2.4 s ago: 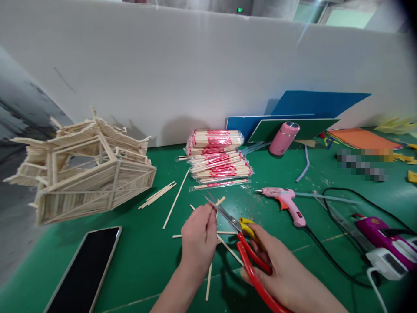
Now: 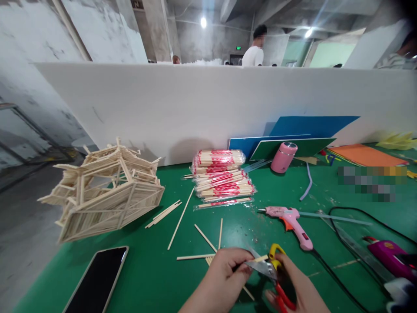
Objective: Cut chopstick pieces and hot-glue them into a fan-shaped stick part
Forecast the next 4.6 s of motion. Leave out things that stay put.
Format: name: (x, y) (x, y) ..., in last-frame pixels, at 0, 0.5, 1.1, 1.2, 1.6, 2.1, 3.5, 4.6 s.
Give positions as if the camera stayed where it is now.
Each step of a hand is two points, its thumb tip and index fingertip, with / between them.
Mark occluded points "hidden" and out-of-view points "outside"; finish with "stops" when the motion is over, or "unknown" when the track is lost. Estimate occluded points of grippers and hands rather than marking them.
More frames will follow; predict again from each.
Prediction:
red and yellow handled scissors: (274, 274) (255, 255) (248, 253) (247, 253) (252, 250) (253, 242) (274, 270) (264, 242)
short chopstick piece: (257, 260) (234, 237) hidden hidden hidden hidden hidden hidden
left hand: (250, 268)/(263, 277) (246, 244)/(241, 238) (235, 228)/(236, 245) (236, 229)/(236, 246) (241, 227)/(239, 243) (242, 219)/(240, 238) (265, 236)/(257, 256) (199, 251)/(197, 272)
right hand: (274, 290)/(270, 259) (253, 267)/(258, 247) (249, 264)/(253, 242) (248, 263)/(252, 242) (250, 261)/(254, 243) (252, 256)/(255, 243) (272, 273)/(268, 256) (294, 247)/(285, 231)

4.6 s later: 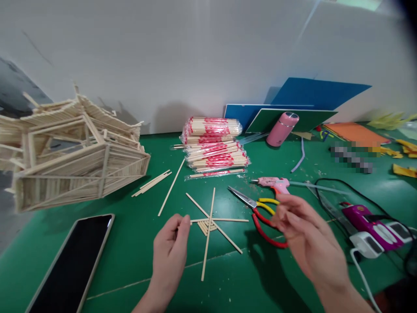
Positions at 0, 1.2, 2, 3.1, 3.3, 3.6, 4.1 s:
short chopstick piece: hidden hidden (196, 233) (193, 241) stops
short chopstick offcut: hidden hidden hidden (222, 229) (218, 234) (220, 239) (219, 239)
left hand: (188, 218)/(187, 236) (190, 229)/(190, 246) (204, 232)/(207, 238) (190, 254)/(190, 239) (196, 251)/(198, 238) (213, 244)/(218, 242) (190, 243)/(193, 239)
right hand: (288, 211)/(280, 197) (257, 213)/(260, 194) (269, 215)/(268, 205) (227, 232)/(223, 233) (225, 237)/(220, 237) stops

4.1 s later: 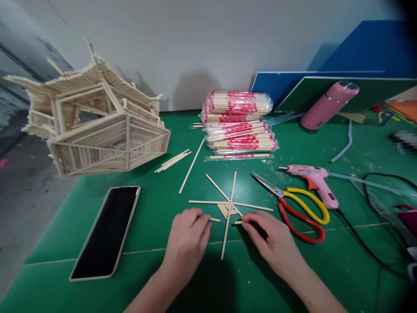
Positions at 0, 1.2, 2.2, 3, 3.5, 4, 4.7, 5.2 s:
pink hot glue gun: (315, 177) (315, 177) (315, 177) (315, 176) (315, 176) (316, 176) (336, 170) (288, 208)
short chopstick piece: (213, 219) (239, 220) (236, 214) (235, 213) (234, 214) (237, 214) (237, 226) (236, 228)
left hand: (209, 222)/(212, 219) (237, 219)/(240, 222) (234, 212)/(234, 218) (233, 213)/(236, 214) (235, 212)/(236, 215) (232, 215)/(235, 219) (232, 228)/(236, 234) (230, 230)/(235, 235)
right hand: (248, 225)/(241, 224) (339, 192)/(342, 186) (317, 192)/(323, 183) (317, 192)/(323, 183) (317, 191)/(323, 183) (316, 191)/(322, 182) (338, 188)/(331, 180) (295, 232)/(283, 223)

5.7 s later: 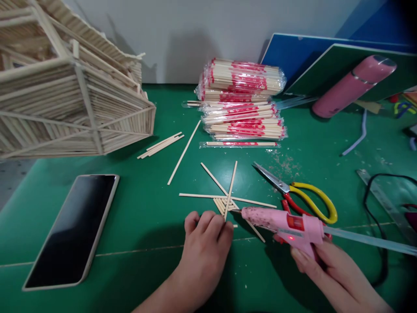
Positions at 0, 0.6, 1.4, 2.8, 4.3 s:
pink hot glue gun: (293, 228) (286, 230) (285, 229) (285, 229) (291, 229)
right hand: (293, 257)/(291, 258) (288, 256)/(282, 252) (288, 255)/(283, 252) (288, 256)/(280, 243) (293, 255)/(284, 238)

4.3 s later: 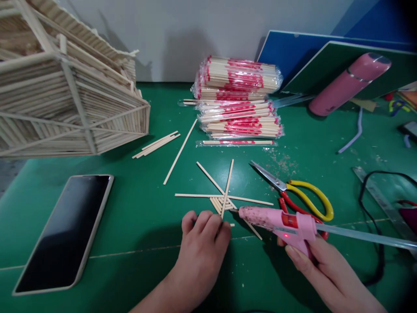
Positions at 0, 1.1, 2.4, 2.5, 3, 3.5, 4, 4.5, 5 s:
pink hot glue gun: (288, 227) (294, 229) (294, 229) (296, 231) (296, 227) (329, 202) (337, 171) (337, 174) (335, 166)
short chopstick piece: (231, 225) (231, 225) (231, 225) (231, 225) (231, 225) (230, 222) (232, 216) (232, 212) (229, 211)
left hand: (227, 231)/(228, 231) (227, 231)/(229, 230) (226, 231)/(229, 230) (227, 231)/(229, 230) (227, 231)/(229, 230) (226, 226)/(228, 227) (228, 219)/(231, 222) (230, 214)/(233, 219) (228, 217)/(224, 215)
right hand: (289, 253)/(280, 237) (295, 256)/(290, 248) (293, 257)/(286, 246) (296, 259)/(288, 244) (296, 256)/(286, 244) (316, 229)/(315, 223) (326, 187)/(335, 193) (324, 193)/(331, 194) (327, 180)/(330, 174)

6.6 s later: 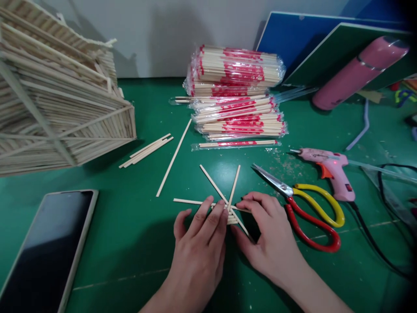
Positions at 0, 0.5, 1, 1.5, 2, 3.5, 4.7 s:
left hand: (222, 231)/(234, 213) (225, 230)/(236, 213) (225, 229)/(232, 208) (224, 227)/(232, 202) stops

